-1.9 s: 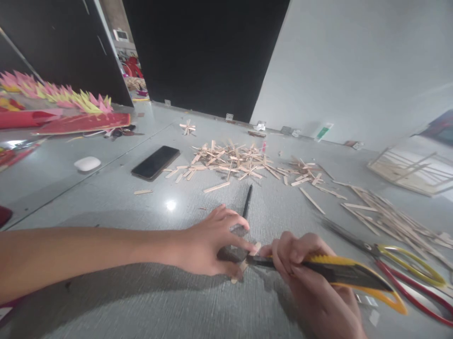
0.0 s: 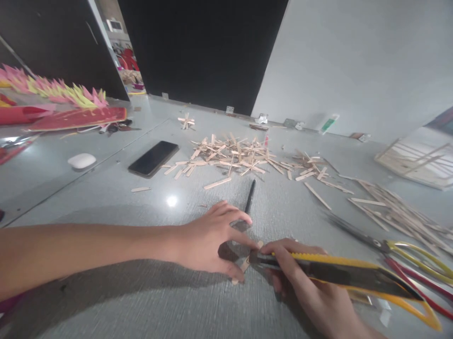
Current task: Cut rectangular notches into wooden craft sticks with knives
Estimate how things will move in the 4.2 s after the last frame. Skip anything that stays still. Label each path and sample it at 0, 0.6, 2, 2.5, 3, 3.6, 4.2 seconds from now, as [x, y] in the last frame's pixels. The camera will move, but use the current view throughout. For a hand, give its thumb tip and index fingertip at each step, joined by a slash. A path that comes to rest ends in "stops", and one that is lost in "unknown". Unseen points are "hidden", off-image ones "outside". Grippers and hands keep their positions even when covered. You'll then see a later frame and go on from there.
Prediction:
yellow and black utility knife: [340, 273] [335, 269] hidden [324, 281] [319, 256] [331, 278] [337, 286]
left hand: [248, 291]/[259, 255] [248, 289]/[260, 255] [245, 282]/[250, 260] [243, 286]/[258, 254] [243, 284]/[253, 256] stops

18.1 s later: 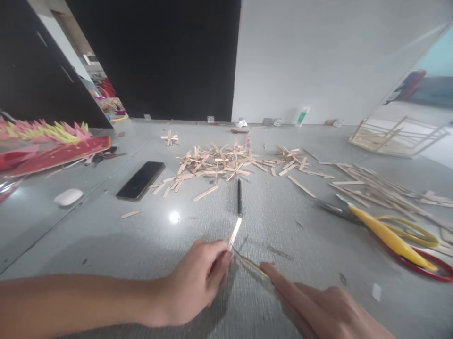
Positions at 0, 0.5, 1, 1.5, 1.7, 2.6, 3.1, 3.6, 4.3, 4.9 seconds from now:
slim metal craft knife: [256, 268] [262, 263] [263, 262] [250, 254] [249, 250] [238, 246] hidden hidden hidden hidden
left hand: [235, 252]/[220, 278] [233, 254]/[219, 278] [238, 261]/[243, 241] [245, 251]/[244, 239] [242, 252]/[237, 228] [243, 255]/[237, 241] [244, 255]/[238, 238] [242, 250]/[237, 239] [240, 254]/[239, 240] [239, 255]/[240, 243]
right hand: [311, 299]/[263, 265] [304, 286]/[263, 264] [305, 290]/[261, 259] [289, 280]/[254, 258] [288, 277]/[254, 259] [270, 262]/[251, 262] unknown

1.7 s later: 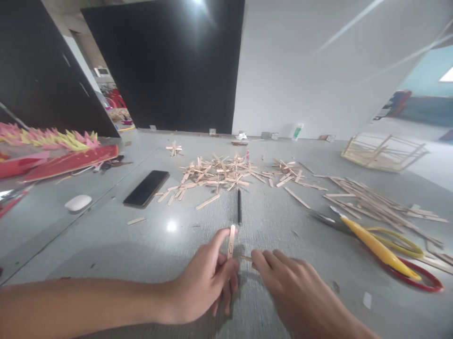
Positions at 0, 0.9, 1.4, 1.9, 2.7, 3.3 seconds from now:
slim metal craft knife: [248, 259] [238, 254] hidden hidden hidden hidden
left hand: [241, 259]/[237, 236] [243, 261]/[237, 249] [243, 262]/[238, 247] [242, 257]/[237, 248] [240, 261]/[239, 248] [239, 261]/[239, 252]
right hand: [285, 286]/[253, 267] [268, 270]/[250, 270] unknown

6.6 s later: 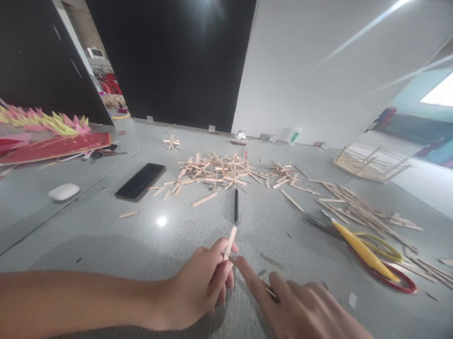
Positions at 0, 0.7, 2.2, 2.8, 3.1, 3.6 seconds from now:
slim metal craft knife: hidden [237, 257] [235, 257] [252, 270] [232, 254] [231, 252]
left hand: [233, 262]/[237, 260] [235, 259]/[234, 256] [233, 258]/[233, 249] [234, 255]/[233, 247] stops

